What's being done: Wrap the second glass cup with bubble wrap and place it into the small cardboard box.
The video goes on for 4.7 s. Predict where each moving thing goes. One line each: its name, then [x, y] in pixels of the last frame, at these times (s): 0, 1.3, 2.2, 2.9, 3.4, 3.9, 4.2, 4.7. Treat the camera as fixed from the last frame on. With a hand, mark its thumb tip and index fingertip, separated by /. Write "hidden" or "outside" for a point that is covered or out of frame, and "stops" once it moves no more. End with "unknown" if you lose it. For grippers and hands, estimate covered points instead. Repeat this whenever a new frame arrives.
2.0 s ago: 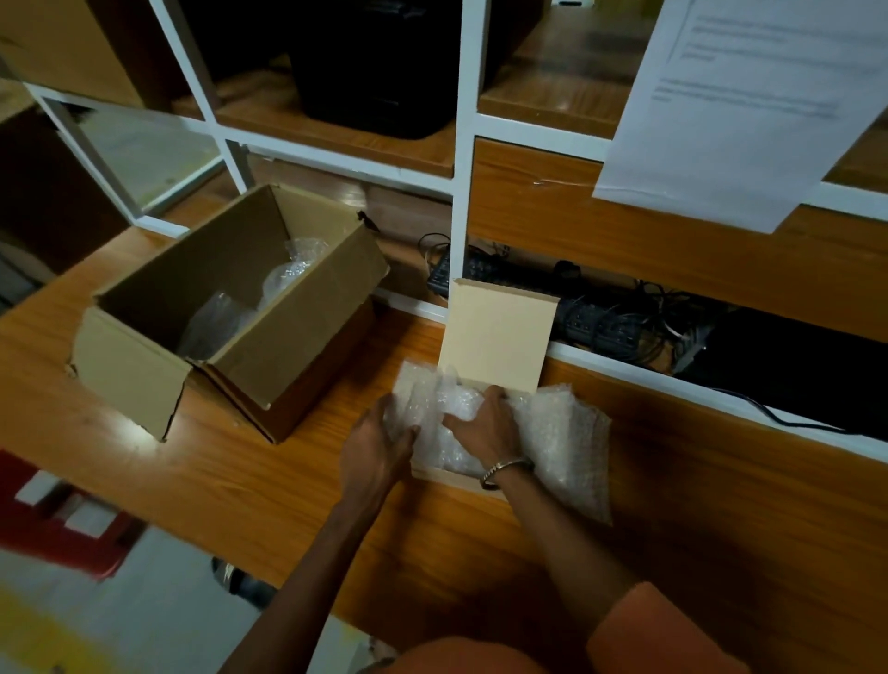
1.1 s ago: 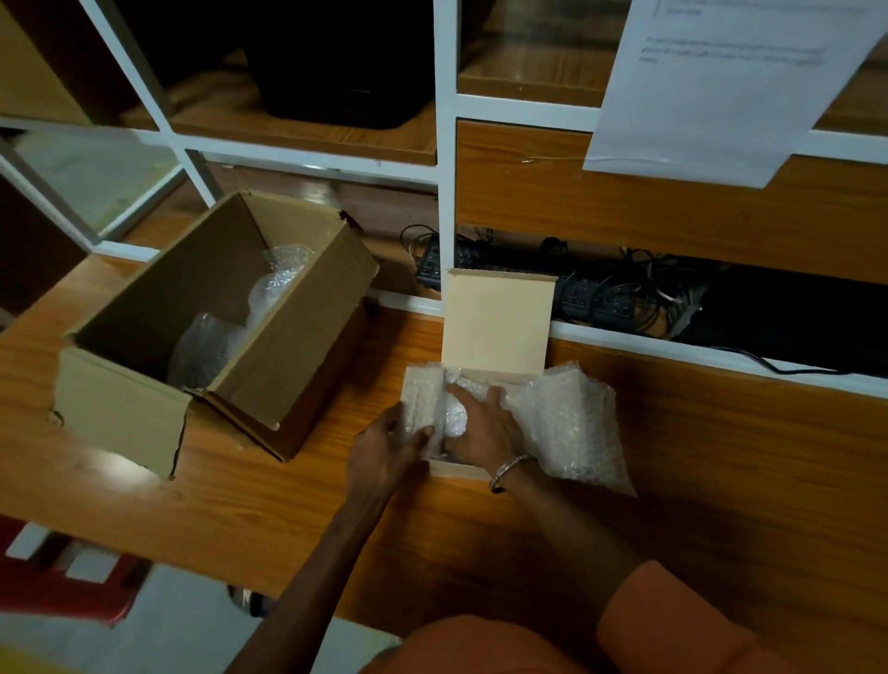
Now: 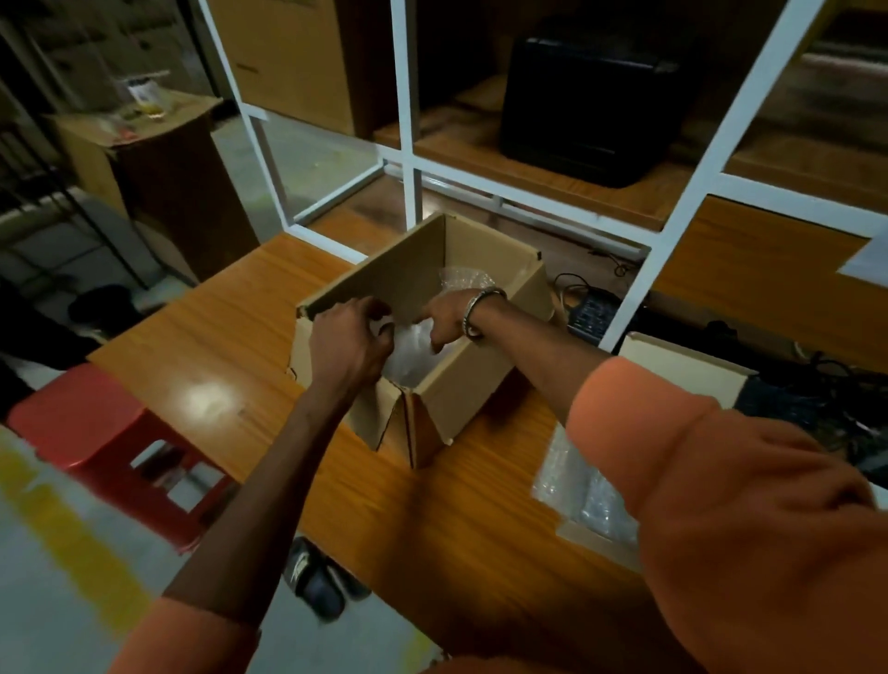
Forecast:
clear glass cup: hidden outside outside outside [714, 673] [610, 647] [605, 616] [646, 626]
ragged bubble wrap sheet: [413, 350] [709, 425] outside [622, 672] outside outside outside outside
left hand: [395, 318]/[389, 305] [649, 310]/[635, 336] [599, 583]/[581, 599] [560, 581]/[557, 584] [573, 593]/[567, 599] [567, 593]/[574, 601] [591, 594]/[597, 578] [682, 654]/[661, 593]
right hand: [439, 350]/[419, 318] [781, 442]/[778, 416] [822, 657]/[825, 643] outside [703, 671]/[705, 654] [599, 616]/[590, 603] [614, 611]/[601, 582] [677, 632]/[673, 556]

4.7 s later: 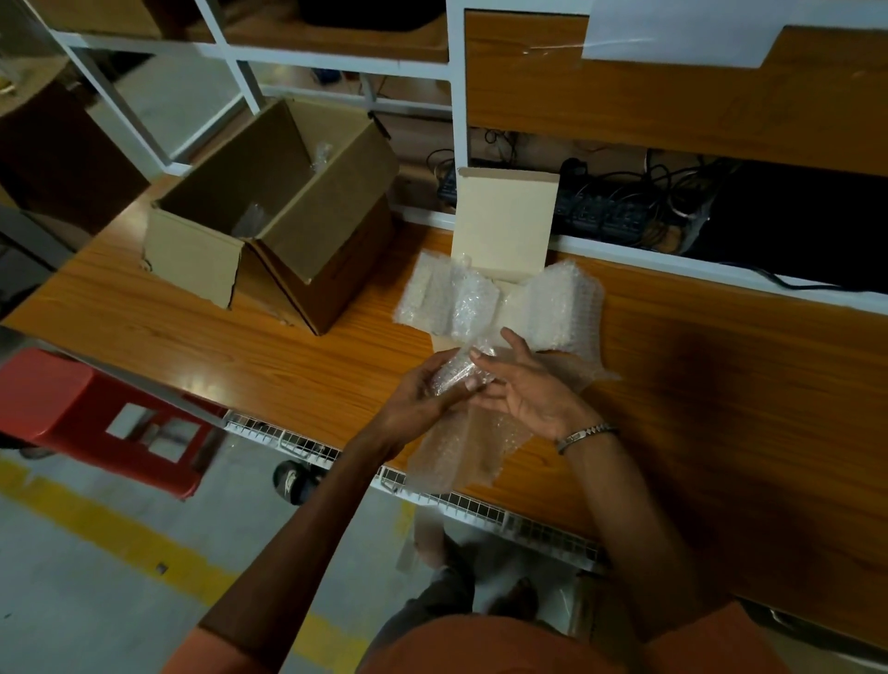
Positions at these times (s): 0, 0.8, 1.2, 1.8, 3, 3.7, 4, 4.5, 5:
clear glass cup: [462, 372] [508, 353] [513, 357] [499, 327] [506, 319] [518, 321] [530, 315] [506, 321] [520, 316]
ragged bubble wrap sheet: [475, 417] [516, 414] [509, 402] [499, 354] [501, 334] [512, 328] [523, 315] [502, 322] [517, 318]
left hand: [476, 376]/[472, 348] [510, 376]/[511, 346] [512, 347]/[524, 346] [502, 344]/[504, 301] [489, 288]/[509, 305] [500, 319]/[505, 304] [481, 310]/[494, 324] [479, 320]/[483, 328] [498, 330]/[494, 346]
right hand: [470, 361]/[491, 328] [518, 365]/[525, 342] [514, 381]/[526, 345] [514, 351]/[515, 307] [515, 337]/[525, 300] [525, 308]/[524, 296] [514, 332]/[530, 291] [489, 336]/[526, 272] [515, 312]/[530, 304]

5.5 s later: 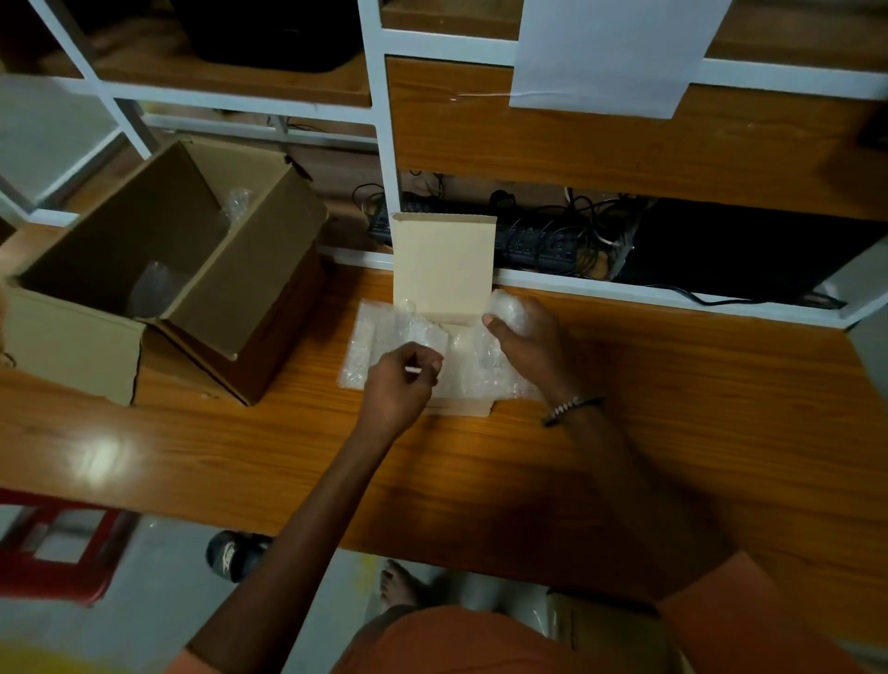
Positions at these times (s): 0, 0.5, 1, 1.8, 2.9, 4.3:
clear glass cup: [505, 322] [463, 358] [470, 362] [461, 363] [461, 360] hidden
ragged bubble wrap sheet: [505, 320] [462, 361] [471, 366] [463, 367] [461, 360] hidden
long folded bubble wrap sheet: [458, 360] [458, 360] [458, 360] [458, 360] [450, 349] [435, 355]
left hand: [431, 359]/[438, 362] [416, 376]/[424, 334] [425, 368]/[420, 332] [424, 389]/[427, 331] [381, 332]/[371, 334] [443, 375]/[434, 328]
right hand: [483, 315]/[503, 308] [447, 339]/[462, 328] [456, 357]/[453, 328] [450, 379]/[444, 329] [497, 336]/[514, 312] [437, 384]/[444, 356]

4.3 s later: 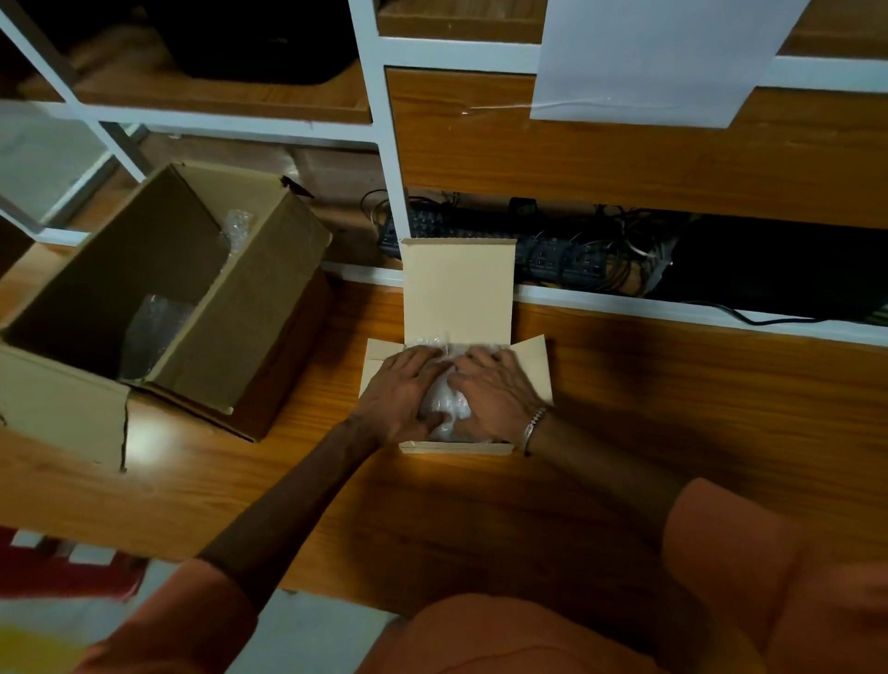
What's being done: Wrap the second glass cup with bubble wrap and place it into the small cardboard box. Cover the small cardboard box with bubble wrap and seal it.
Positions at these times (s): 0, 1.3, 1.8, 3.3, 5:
rectangular bubble wrap sheet: [154, 335] [154, 335] [154, 335] [175, 331] [410, 306]
left hand: [457, 416]/[448, 361] [447, 443]/[448, 365] [456, 436]/[446, 364] [124, 334]/[110, 297] [389, 264]/[394, 297]
right hand: [451, 427]/[458, 392] [455, 439]/[458, 367] [452, 434]/[462, 377] [163, 305]/[157, 273] [428, 246]/[421, 231]

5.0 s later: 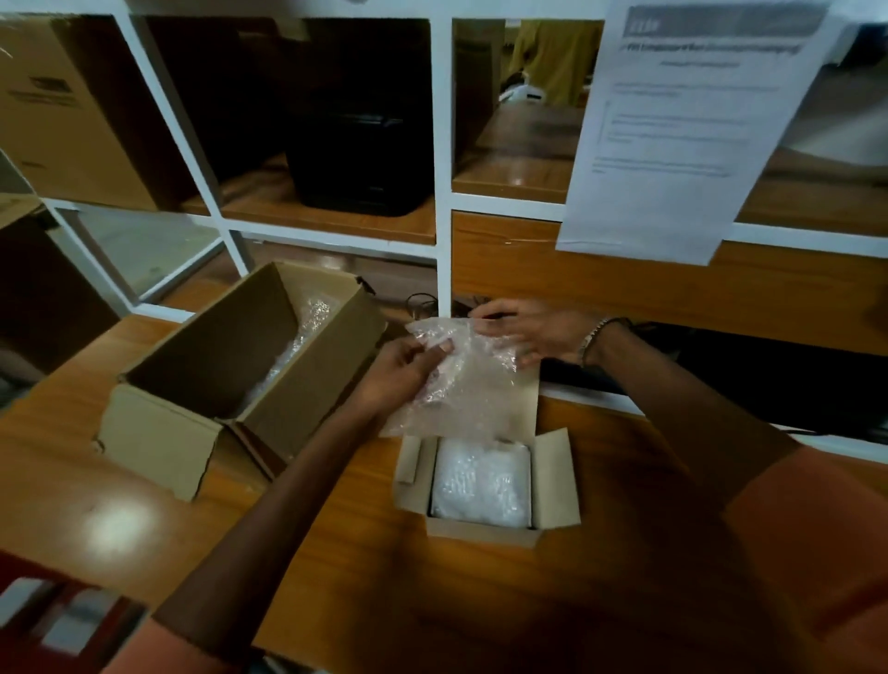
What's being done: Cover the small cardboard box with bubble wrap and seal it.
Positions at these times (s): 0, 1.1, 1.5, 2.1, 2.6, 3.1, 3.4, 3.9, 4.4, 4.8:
rectangular bubble wrap sheet: [458, 379] [506, 466] [495, 462] [491, 469] stops
left hand: [449, 342]/[450, 369] [429, 434]/[429, 436] [413, 424]/[415, 420] [415, 440]/[401, 439] [460, 459]/[462, 416] [450, 513]/[451, 428] [446, 517]/[448, 432] [450, 517]/[449, 430] [454, 510]/[453, 428] [412, 437]/[368, 438]
right hand: [479, 332]/[471, 322] [582, 421]/[573, 426] [595, 455]/[596, 447] [575, 456]/[585, 444] [514, 476]/[513, 425] [528, 532]/[518, 453] [527, 532]/[513, 447] [517, 518]/[515, 443] [521, 512]/[515, 454] [563, 443]/[574, 446]

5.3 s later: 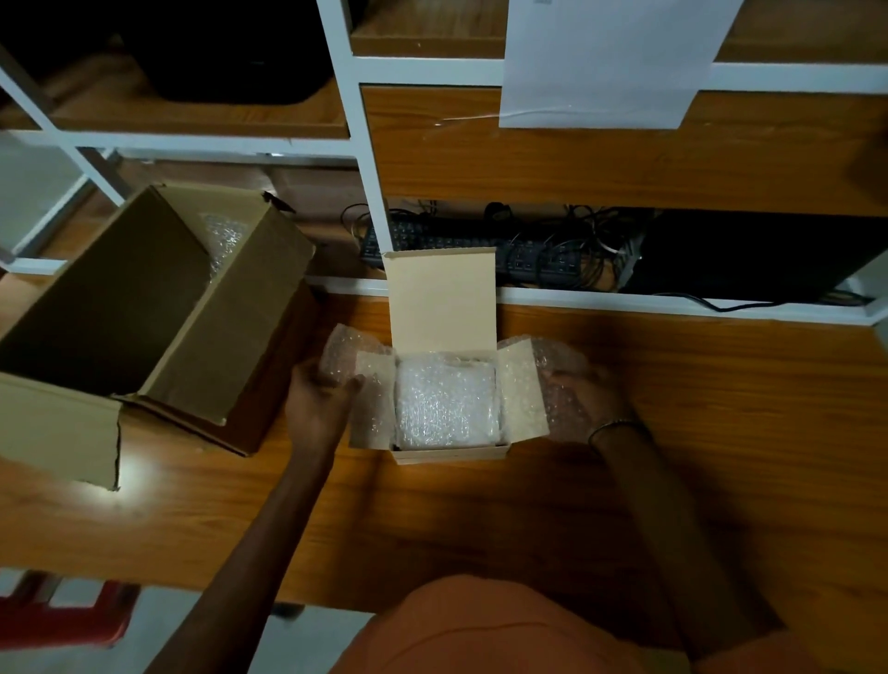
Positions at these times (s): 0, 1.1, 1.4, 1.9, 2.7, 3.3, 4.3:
crumpled bubble wrap sheet: [222, 243] [222, 243] [222, 243] [222, 243] [222, 243] [213, 307] [232, 294]
left hand: [363, 375]/[326, 364] [420, 435]/[424, 354] [430, 444]/[429, 357] [430, 435]/[431, 356] [425, 441]/[419, 357] [111, 304]/[104, 285] [142, 270]/[134, 272]
right hand: [540, 374]/[557, 370] [499, 438]/[466, 369] [491, 440]/[469, 373] [474, 431]/[466, 371] [468, 445]/[435, 357] [172, 256]/[176, 238] [136, 236]/[143, 232]

